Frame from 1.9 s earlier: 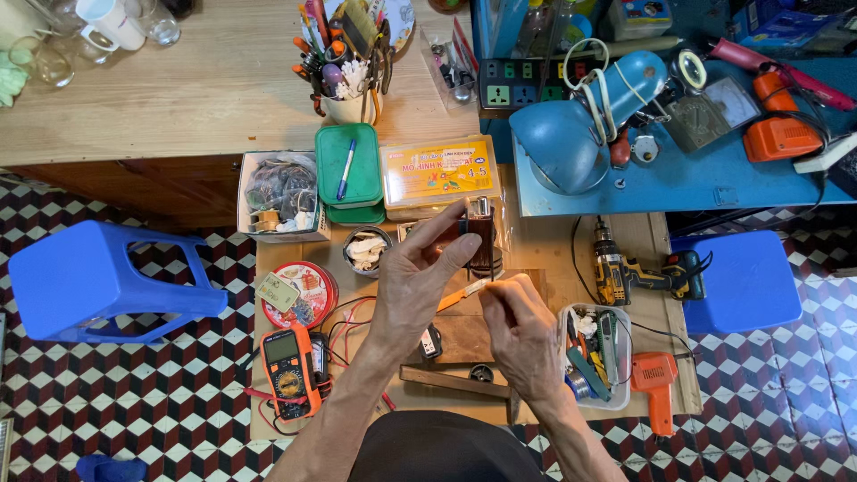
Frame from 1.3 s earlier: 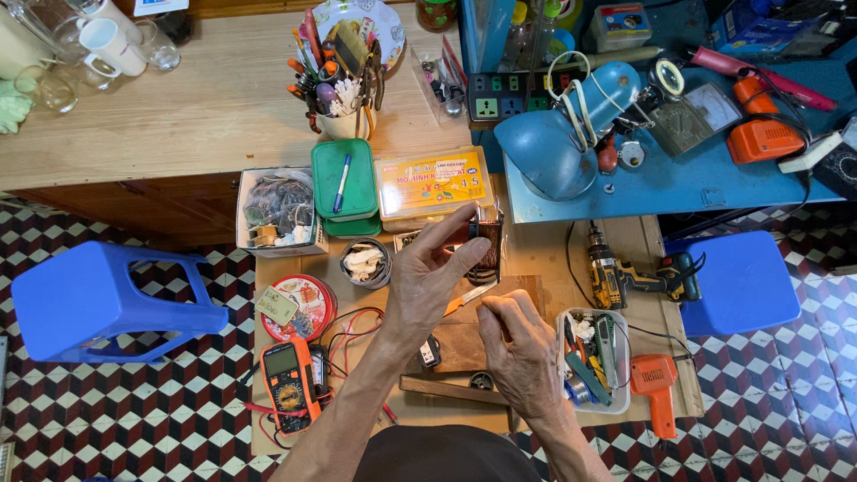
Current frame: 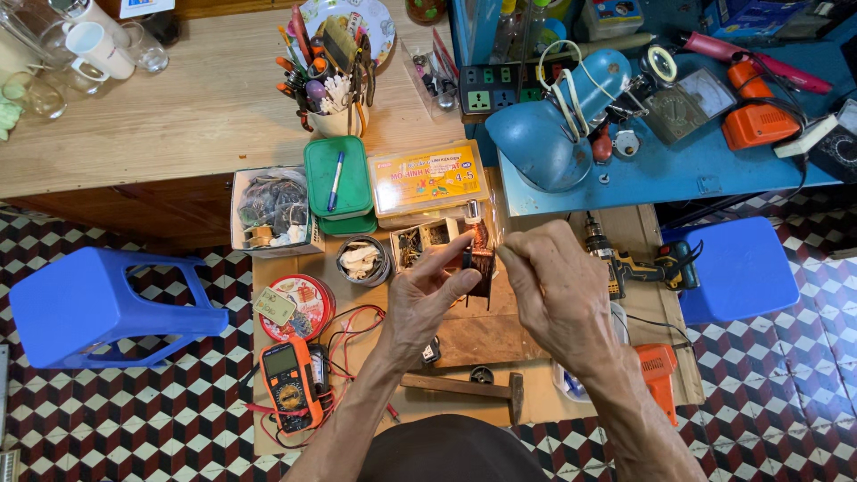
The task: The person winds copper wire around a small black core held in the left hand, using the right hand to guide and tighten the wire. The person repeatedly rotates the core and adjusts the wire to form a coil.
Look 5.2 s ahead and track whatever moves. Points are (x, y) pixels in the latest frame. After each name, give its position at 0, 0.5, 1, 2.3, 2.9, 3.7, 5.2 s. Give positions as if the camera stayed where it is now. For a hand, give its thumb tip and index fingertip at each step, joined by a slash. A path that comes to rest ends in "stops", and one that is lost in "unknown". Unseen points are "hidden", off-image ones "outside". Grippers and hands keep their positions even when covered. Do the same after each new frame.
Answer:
small black core wound with copper wire: (477, 272) (483, 287) (483, 288) (481, 288) (483, 241) stops
left hand: (475, 280)/(469, 237) (479, 295)/(475, 255) (479, 295)/(475, 253) (478, 295)/(475, 252) (479, 239)/(472, 204) (482, 245)/(475, 204) (478, 243)/(468, 208)
right hand: (505, 256)/(513, 247) (493, 224)/(500, 216) (493, 221)/(501, 215) (493, 223)/(498, 220) (485, 285)/(485, 281) (488, 287)/(488, 285) (479, 289)/(480, 287)

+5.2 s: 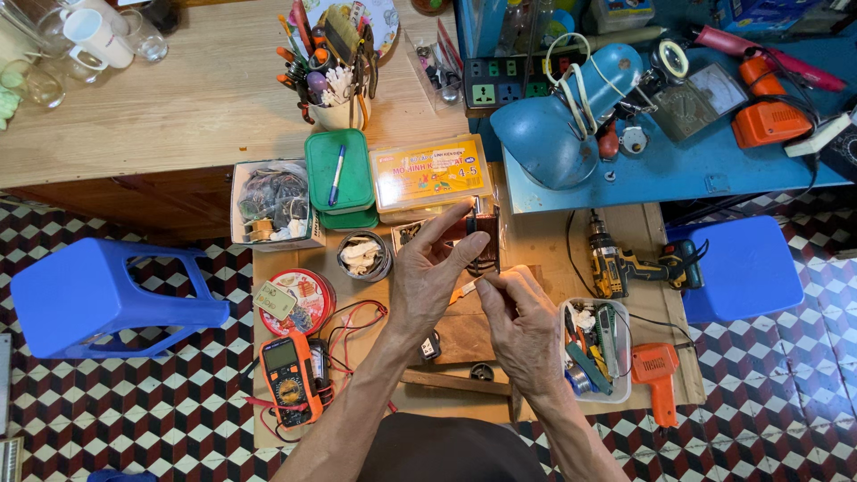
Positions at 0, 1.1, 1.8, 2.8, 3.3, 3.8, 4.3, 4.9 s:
small black core wound with copper wire: (482, 242) (473, 306) (491, 277) (473, 238) (481, 230) (482, 231) (479, 235) (460, 307)
left hand: (481, 241)/(471, 205) (469, 315)/(466, 275) (487, 281)/(483, 238) (470, 235)/(462, 207) (476, 229)/(468, 196) (480, 232)/(468, 194) (477, 240)/(469, 197) (445, 313)/(451, 282)
right hand: (481, 288)/(482, 286) (488, 252)/(491, 246) (506, 211)/(512, 209) (477, 278)/(478, 276) (479, 275)/(478, 270) (482, 277)/(484, 270) (491, 285)/(487, 286) (468, 338)/(459, 342)

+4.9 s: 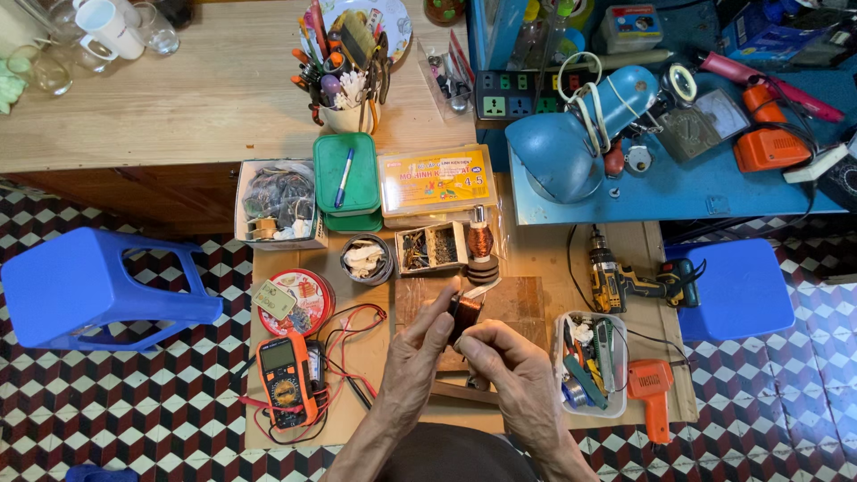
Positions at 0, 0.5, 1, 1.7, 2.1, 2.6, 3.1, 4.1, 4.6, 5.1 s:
small black core wound with copper wire: (463, 316) (483, 309) (487, 293) (511, 279) (505, 287) (505, 291) (508, 295) (519, 244) (512, 242) (496, 259)
left hand: (448, 321)/(454, 290) (469, 322)/(470, 299) (476, 307)/(476, 275) (497, 286)/(499, 260) (493, 295)/(491, 273) (495, 298)/(492, 273) (496, 304)/(492, 275) (504, 249)/(503, 228) (498, 248)/(494, 224) (485, 268)/(484, 242)
right hand: (470, 347)/(461, 351) (496, 330)/(485, 336) (518, 293)/(512, 297) (582, 170)/(579, 180) (535, 171)/(539, 177) (535, 175)/(541, 177) (535, 174)/(536, 180) (506, 305)/(501, 298) (506, 313)/(502, 301) (536, 287)/(529, 280)

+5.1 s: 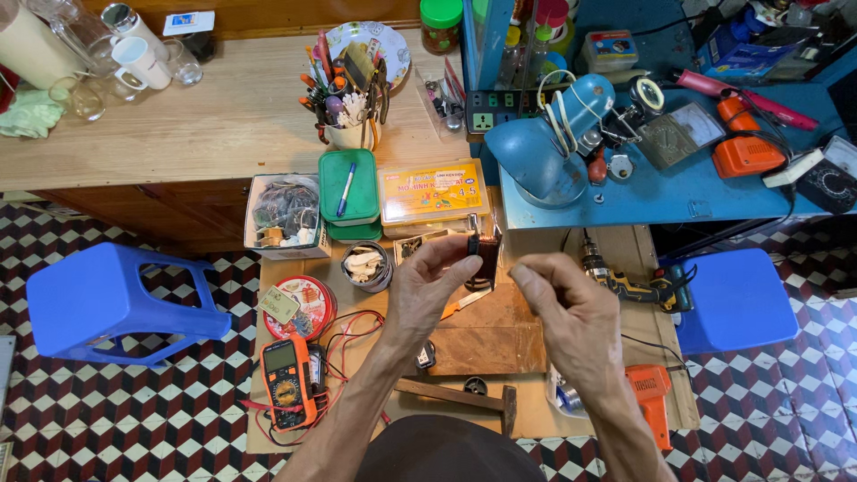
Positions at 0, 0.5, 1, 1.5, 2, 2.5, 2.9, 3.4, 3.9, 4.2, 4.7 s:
small black core wound with copper wire: (483, 257) (483, 283) (482, 279) (483, 284) (484, 286) (482, 248) (482, 241) (482, 240) (492, 261) (497, 271) (477, 287)
left hand: (473, 265)/(473, 243) (472, 287)/(471, 264) (470, 284)/(472, 264) (470, 287)/(471, 267) (469, 287)/(471, 268) (469, 251)/(469, 236) (468, 247)/(466, 228) (470, 247)/(467, 226) (479, 272)/(481, 240) (482, 285)/(481, 247) (467, 296)/(468, 271)
right hand: (518, 279)/(513, 275) (493, 231)/(495, 222) (492, 232)/(494, 224) (491, 230)/(493, 225) (492, 240)/(489, 242) (480, 290)/(475, 287) (479, 294)/(476, 292) (480, 295)/(477, 292) (513, 288)/(506, 288) (547, 235)/(543, 240) (492, 221)/(498, 215)

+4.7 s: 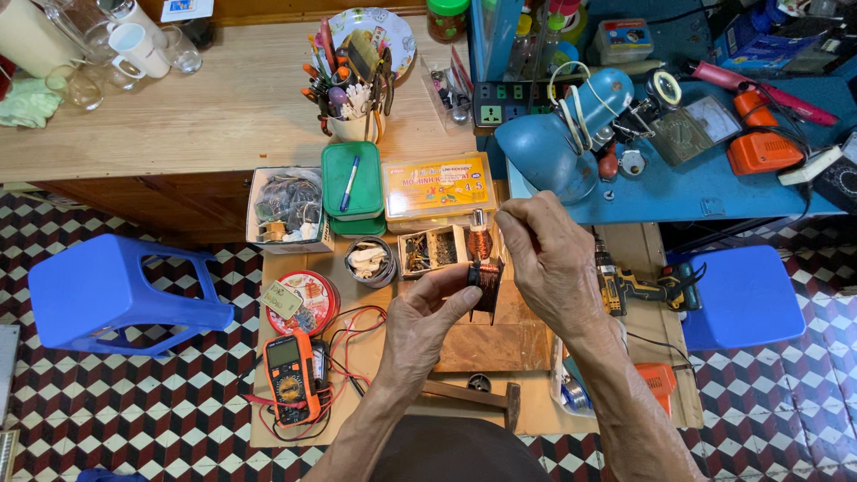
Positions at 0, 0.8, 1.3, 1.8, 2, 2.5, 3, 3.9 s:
small black core wound with copper wire: (485, 287) (485, 289) (477, 260) (485, 243) (488, 242) (490, 250) (497, 275) (489, 276)
left hand: (474, 296)/(475, 269) (473, 298)/(472, 269) (463, 268)/(461, 246) (471, 249)/(469, 228) (472, 249)/(473, 225) (478, 257)/(475, 230) (484, 283)/(485, 251) (477, 285)/(473, 257)
right hand: (502, 220)/(508, 214) (497, 214)/(501, 210) (477, 291)/(470, 291) (480, 301)/(479, 297) (484, 301)/(483, 297) (493, 300)/(492, 296) (517, 257)/(522, 253) (497, 218)/(502, 212)

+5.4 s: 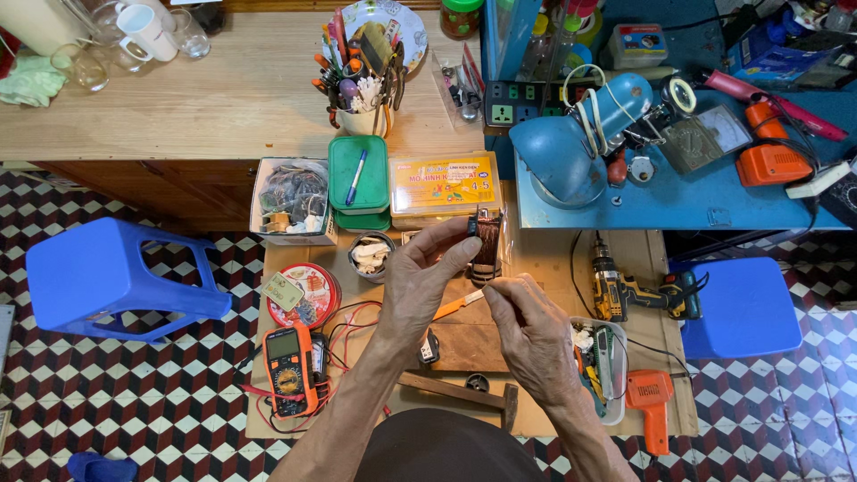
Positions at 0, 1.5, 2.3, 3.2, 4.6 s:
small black core wound with copper wire: (485, 241) (490, 276) (494, 257) (492, 243) (497, 278)
left hand: (472, 248)/(472, 224) (477, 285)/(477, 256) (473, 265)/(477, 240) (477, 249)/(476, 222) (482, 288)/(482, 255)
right hand: (488, 297)/(488, 291) (501, 231)/(509, 223) (493, 251)/(483, 250) (480, 293)/(482, 290) (516, 221)/(520, 214)

